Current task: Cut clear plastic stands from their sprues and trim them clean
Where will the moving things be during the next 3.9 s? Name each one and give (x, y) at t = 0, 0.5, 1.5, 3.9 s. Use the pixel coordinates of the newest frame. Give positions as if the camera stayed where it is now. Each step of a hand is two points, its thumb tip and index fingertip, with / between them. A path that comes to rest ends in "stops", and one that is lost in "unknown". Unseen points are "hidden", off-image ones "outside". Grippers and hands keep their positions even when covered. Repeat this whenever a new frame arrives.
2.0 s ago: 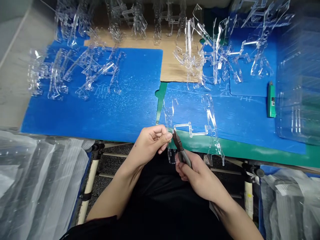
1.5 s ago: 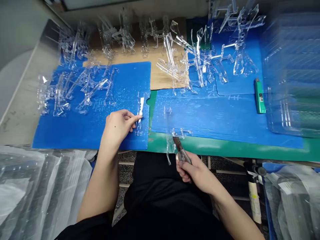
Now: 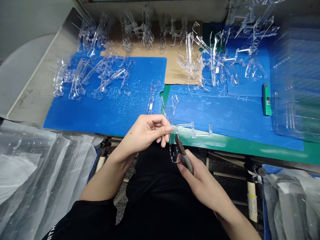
grey-handled cutting pliers: (183, 153) (183, 151) (221, 128) hidden
clear plastic stand: (171, 129) (174, 130) (177, 111) hidden
clear zigzag plastic sprue: (193, 130) (196, 133) (217, 115) hidden
left hand: (178, 130)/(169, 136) (184, 131)/(172, 136) (189, 108)/(176, 115) unknown
right hand: (177, 161)/(178, 166) (179, 161)/(180, 166) (209, 132)/(215, 136) unknown

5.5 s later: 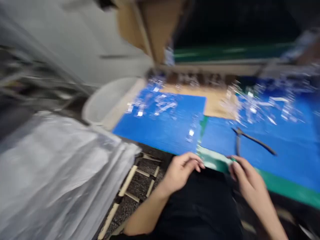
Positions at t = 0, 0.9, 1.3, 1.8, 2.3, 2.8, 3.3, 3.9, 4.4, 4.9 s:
green utility knife: (233, 161) (230, 179) (234, 167) (254, 187) (251, 191) (235, 176) (231, 192) (233, 194) (233, 191) (235, 179)
clear plastic stand: (199, 160) (204, 167) (207, 171) (211, 177) (212, 182) (211, 183) (215, 186) stops
left hand: (200, 160)/(203, 165) (207, 171)/(215, 170) (211, 176)/(219, 176) (213, 180)/(221, 184) (213, 184)/(221, 189) (209, 180)/(212, 188) (212, 186)/(213, 190) (216, 187)/(213, 192) (213, 182)/(212, 188) (215, 186)/(214, 191)
right hand: (227, 159)/(223, 156) (231, 185)/(223, 171) (235, 173)/(228, 164) (228, 184)/(228, 175) (224, 183)/(225, 186) (238, 180)/(228, 170) (233, 198)/(225, 188) (236, 201)/(227, 190) (231, 199)/(224, 188) (234, 188)/(232, 179)

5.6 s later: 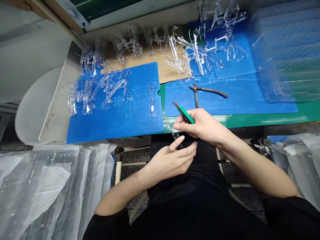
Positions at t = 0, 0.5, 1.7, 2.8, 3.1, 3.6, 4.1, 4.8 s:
green utility knife: (186, 115) (191, 137) (184, 149) (193, 154) (200, 156) (223, 148) hidden hidden
clear plastic stand: (175, 135) (156, 144) (154, 147) (164, 156) (166, 160) (219, 168) hidden hidden
left hand: (187, 154)/(192, 155) (169, 149)/(169, 140) (170, 156)/(167, 151) (172, 161)/(172, 158) (173, 165)/(170, 162) (223, 224)/(215, 211) unknown
right hand: (168, 126)/(178, 128) (193, 141)/(185, 135) (188, 149)/(181, 142) (173, 157)/(175, 160) (175, 159)/(178, 157) (204, 150)/(209, 151) unknown

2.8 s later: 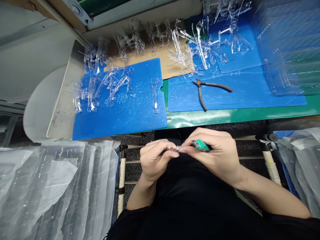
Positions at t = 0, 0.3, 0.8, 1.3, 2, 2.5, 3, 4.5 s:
green utility knife: (201, 145) (208, 146) (230, 140) hidden hidden hidden hidden (245, 141)
clear plastic stand: (171, 148) (173, 151) (227, 160) hidden hidden hidden hidden hidden
left hand: (179, 152)/(178, 150) (181, 155)/(177, 154) (231, 217)/(222, 204) unknown
right hand: (180, 149)/(183, 151) (183, 150)/(185, 147) (211, 142)/(216, 143) unknown

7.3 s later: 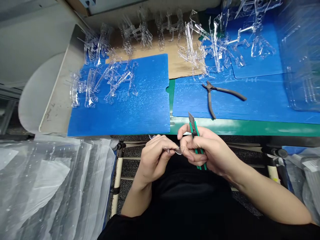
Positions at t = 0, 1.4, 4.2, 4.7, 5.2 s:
grey-handled cutting pliers: (217, 95) (217, 95) (220, 98) (252, 104) (221, 129)
green utility knife: (197, 141) (185, 150) (189, 98) stops
clear plastic stand: hidden hidden outside outside (205, 96)
clear plastic stand: hidden hidden outside outside (244, 85)
clear zigzag plastic sprue: hidden hidden outside outside (223, 92)
left hand: (174, 150)/(179, 152) (165, 151)/(171, 155) unknown
right hand: (187, 147)/(180, 137) (190, 155)/(178, 149) (230, 105)/(232, 96) (247, 106)/(240, 110) (219, 136)/(212, 137)

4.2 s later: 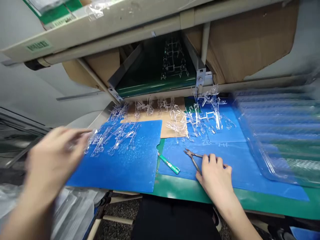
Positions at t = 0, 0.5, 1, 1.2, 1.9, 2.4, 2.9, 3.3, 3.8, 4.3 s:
grey-handled cutting pliers: (198, 160) (219, 171) (191, 197) (195, 206) (211, 201) (214, 197) (217, 196) (231, 222) (233, 208) (221, 207)
clear plastic stand: (165, 67) (168, 109) (172, 168) (182, 176) (198, 177) (201, 177) (193, 165) (190, 169) stops
clear plastic stand: (183, 66) (191, 107) (202, 160) (215, 173) (233, 177) (237, 178) (224, 169) (227, 172) (219, 164) (206, 175)
clear zigzag plastic sprue: (174, 68) (180, 110) (187, 164) (199, 176) (214, 179) (216, 176) (211, 169) (211, 170) (236, 169) (223, 182)
right hand: (204, 168)/(206, 160) (212, 175)/(211, 175) (187, 207)/(184, 206) (191, 218)/(190, 220) (206, 215)/(206, 220) (209, 210)/(207, 216) (212, 202)/(210, 210) (225, 236)/outside (226, 218)/(219, 217) (214, 218)/(212, 223)

